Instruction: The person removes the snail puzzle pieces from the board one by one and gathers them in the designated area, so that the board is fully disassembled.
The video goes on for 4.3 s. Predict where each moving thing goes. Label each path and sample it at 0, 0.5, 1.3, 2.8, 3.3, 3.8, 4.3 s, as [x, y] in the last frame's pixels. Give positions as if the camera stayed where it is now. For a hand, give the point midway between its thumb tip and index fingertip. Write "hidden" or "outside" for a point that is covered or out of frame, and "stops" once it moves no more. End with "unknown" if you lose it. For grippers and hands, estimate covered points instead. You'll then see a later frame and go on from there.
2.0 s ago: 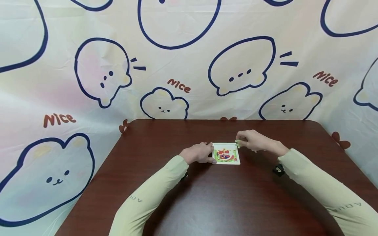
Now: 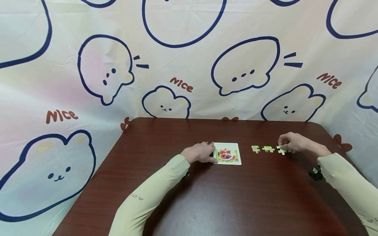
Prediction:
right hand: [276, 147] [276, 148] [271, 142] [226, 142] [220, 147] [218, 152] [218, 153]

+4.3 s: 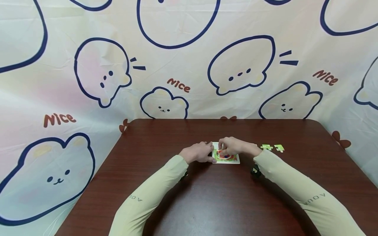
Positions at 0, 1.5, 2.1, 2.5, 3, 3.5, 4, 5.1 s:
green and red edge puzzle piece: [217, 153] [217, 153] [217, 153] [217, 153] [217, 153] [217, 153] [218, 153] [226, 147]
right hand: [216, 152] [215, 151] [217, 151] [217, 152] [216, 151] [216, 152] [216, 153] [224, 146]

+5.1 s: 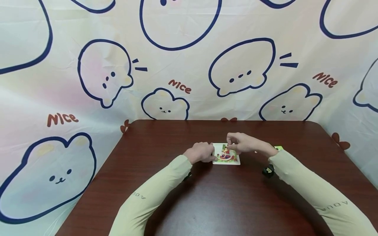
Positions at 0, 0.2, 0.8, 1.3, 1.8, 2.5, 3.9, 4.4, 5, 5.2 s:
green and red edge puzzle piece: [226, 148] [230, 146] [244, 149] [253, 153] [256, 157] stops
right hand: [225, 147] [229, 146] [243, 149] [252, 152] [256, 156] [255, 155] [226, 152] [223, 153] stops

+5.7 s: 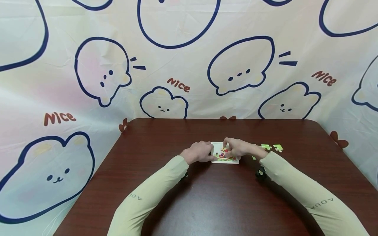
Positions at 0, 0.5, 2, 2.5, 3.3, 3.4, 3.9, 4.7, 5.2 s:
red and purple center puzzle piece: [224, 152] [225, 150] [227, 149] [242, 147] [259, 151] [262, 151] [270, 155] stops
right hand: [220, 152] [220, 151] [223, 147] [238, 145] [256, 147] [258, 147] [264, 151] stops

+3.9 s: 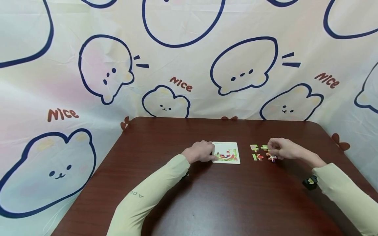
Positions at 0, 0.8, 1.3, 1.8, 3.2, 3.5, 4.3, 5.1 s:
right hand: [265, 152] [266, 153] [264, 153] [260, 148] [228, 149] stops

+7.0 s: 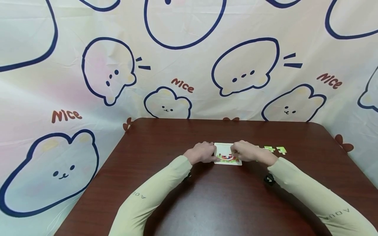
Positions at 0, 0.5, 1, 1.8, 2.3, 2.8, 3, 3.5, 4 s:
pale green edge puzzle piece: [234, 153] [235, 152] [244, 146] [266, 148] [278, 155] [282, 158] [283, 159] stops
right hand: [231, 156] [230, 153] [238, 148] [262, 148] [273, 154] [277, 158] [278, 160] [279, 158] [276, 155]

